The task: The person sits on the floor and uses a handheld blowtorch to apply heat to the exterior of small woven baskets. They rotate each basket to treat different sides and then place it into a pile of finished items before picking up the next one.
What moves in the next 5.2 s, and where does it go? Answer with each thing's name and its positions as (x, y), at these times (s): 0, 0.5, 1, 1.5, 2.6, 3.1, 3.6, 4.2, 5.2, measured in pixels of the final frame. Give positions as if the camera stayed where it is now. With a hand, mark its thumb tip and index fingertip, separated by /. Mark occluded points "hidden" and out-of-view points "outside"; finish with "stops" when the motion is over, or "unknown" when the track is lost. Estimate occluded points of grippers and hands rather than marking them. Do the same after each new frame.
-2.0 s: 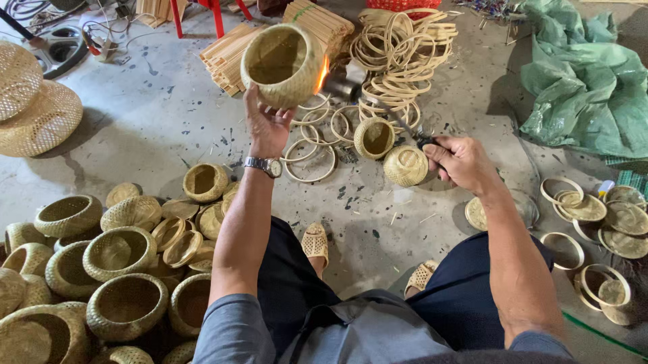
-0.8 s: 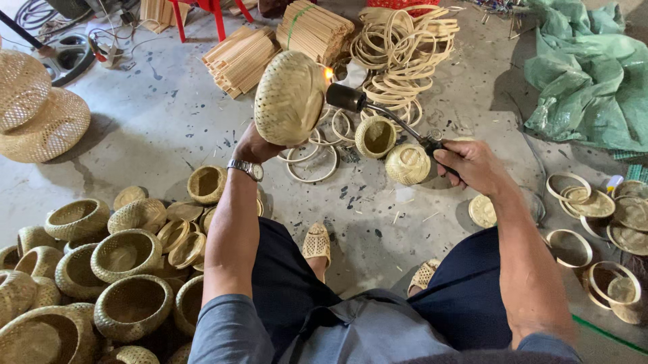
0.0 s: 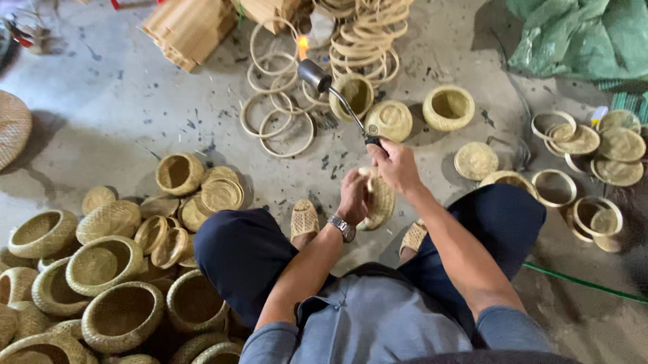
handheld blowtorch: (346, 107) (372, 90) (345, 103) (336, 118) (309, 97) (318, 100) (336, 106) (337, 94) (327, 79)
round woven basket: (375, 199) (299, 126) (244, 90) (235, 90) (219, 75) (214, 76) (202, 92) (192, 85) (223, 85)
left hand: (367, 172)/(371, 171) (289, 127)/(291, 119) (216, 83)/(226, 79) (195, 89)/(207, 77) (173, 86)/(178, 80) (165, 83)/(172, 77) (181, 84)/(174, 81) (181, 85)/(168, 73) (172, 90)/(178, 75)
right hand: (369, 146)/(372, 151) (406, 134)/(405, 139) (390, 145)/(390, 132) (389, 152)/(387, 139) (360, 134)/(362, 129) (374, 139)/(376, 139) (378, 150)/(380, 143) (380, 140)/(383, 131) (385, 121)/(386, 126)

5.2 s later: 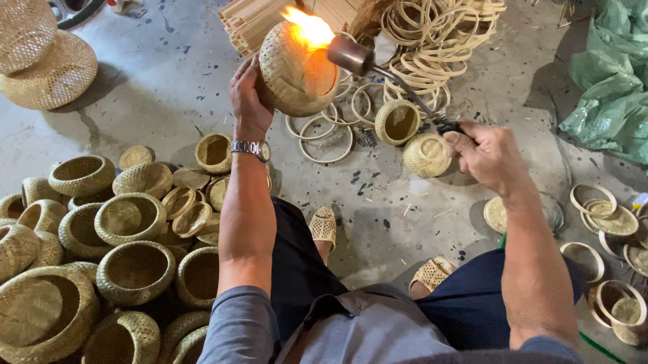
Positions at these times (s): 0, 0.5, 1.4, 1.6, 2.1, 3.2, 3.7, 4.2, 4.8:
handheld blowtorch: (402, 85) (406, 106) (394, 101) (385, 109) (403, 98) hidden hidden hidden (594, 136)
round woven basket: (299, 68) (286, 44) (300, 76) (294, 73) (278, 81) (98, 245) (3, 303) outside hidden
left hand: (253, 61)/(262, 49) (244, 62)/(257, 47) (262, 64)/(272, 55) (259, 63)/(267, 57) (261, 75)/(262, 57) (145, 251)/(124, 223) (30, 317)/(22, 287) (37, 272)/outside (337, 128)/(346, 100)
right hand: (449, 138)/(447, 143) (454, 159)/(453, 169) (453, 141)/(449, 140) (434, 154)/(433, 148) (444, 148)/(445, 138) (477, 158)/(476, 170) unknown

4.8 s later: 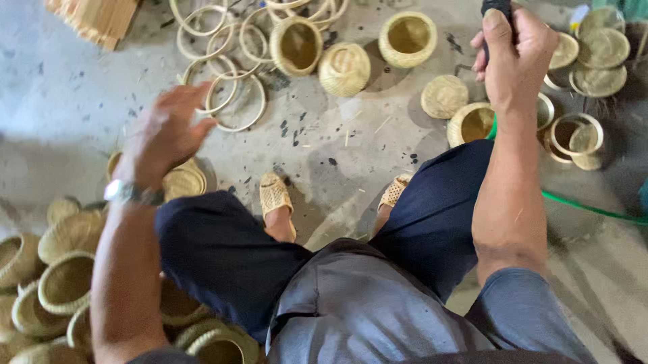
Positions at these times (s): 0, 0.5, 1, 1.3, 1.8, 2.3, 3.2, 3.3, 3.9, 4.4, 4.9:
handheld blowtorch: (495, 12) outside outside outside (548, 10) (536, 1) (314, 12) (297, 43) (394, 28) (313, 99) (278, 103)
flat woven lid: (444, 96) (444, 96) (444, 96) (444, 96) (437, 92) (427, 105) (344, 68) (329, 82) (366, 114) stops
rimmed woven lid: hidden hidden hidden hidden hidden (425, 87) (347, 62) (333, 82) (285, 101) (237, 88) (237, 92)
left hand: (215, 122)/(208, 82) (384, 97)/(393, 70) (404, 73)/(411, 39) (424, 120)/(446, 86) (431, 96)/(434, 77) (414, 86)/(420, 92) (331, 73)/(341, 68) (321, 89)/(329, 84) (257, 117)/(263, 109) (210, 108)/(216, 97) (210, 114)/(215, 104)
right hand: (492, 14)/(483, 39) (528, 2)/(516, 8) (545, 0)/(534, 19) (541, 5)/(530, 20) (546, 24)/(536, 36) (523, 24)/(525, 32) (346, 85)/(366, 61) (337, 94)/(354, 75) (393, 51)/(411, 60) (357, 121)/(373, 121) (324, 123)/(337, 114)

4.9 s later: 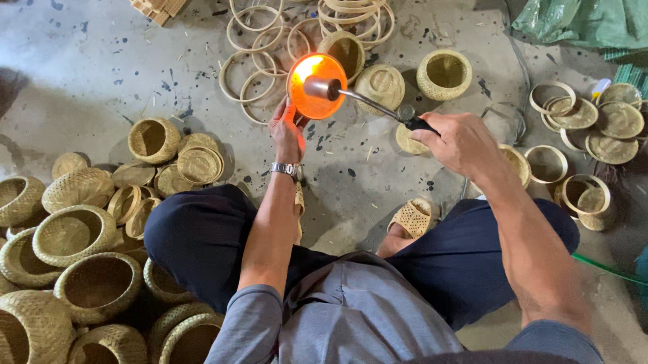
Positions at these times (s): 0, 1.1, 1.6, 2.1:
handheld blowtorch: (375, 104) (386, 100) (400, 78) (394, 83)
rimmed woven lid: (317, 86) (313, 140) (331, 131) (324, 137)
left hand: (288, 101)/(292, 93) (310, 161)/(300, 145) (334, 156)/(339, 141) (326, 151)/(329, 150)
right hand: (416, 132)/(428, 127) (415, 123)/(428, 122) (428, 107)/(438, 102) (428, 110)/(434, 104)

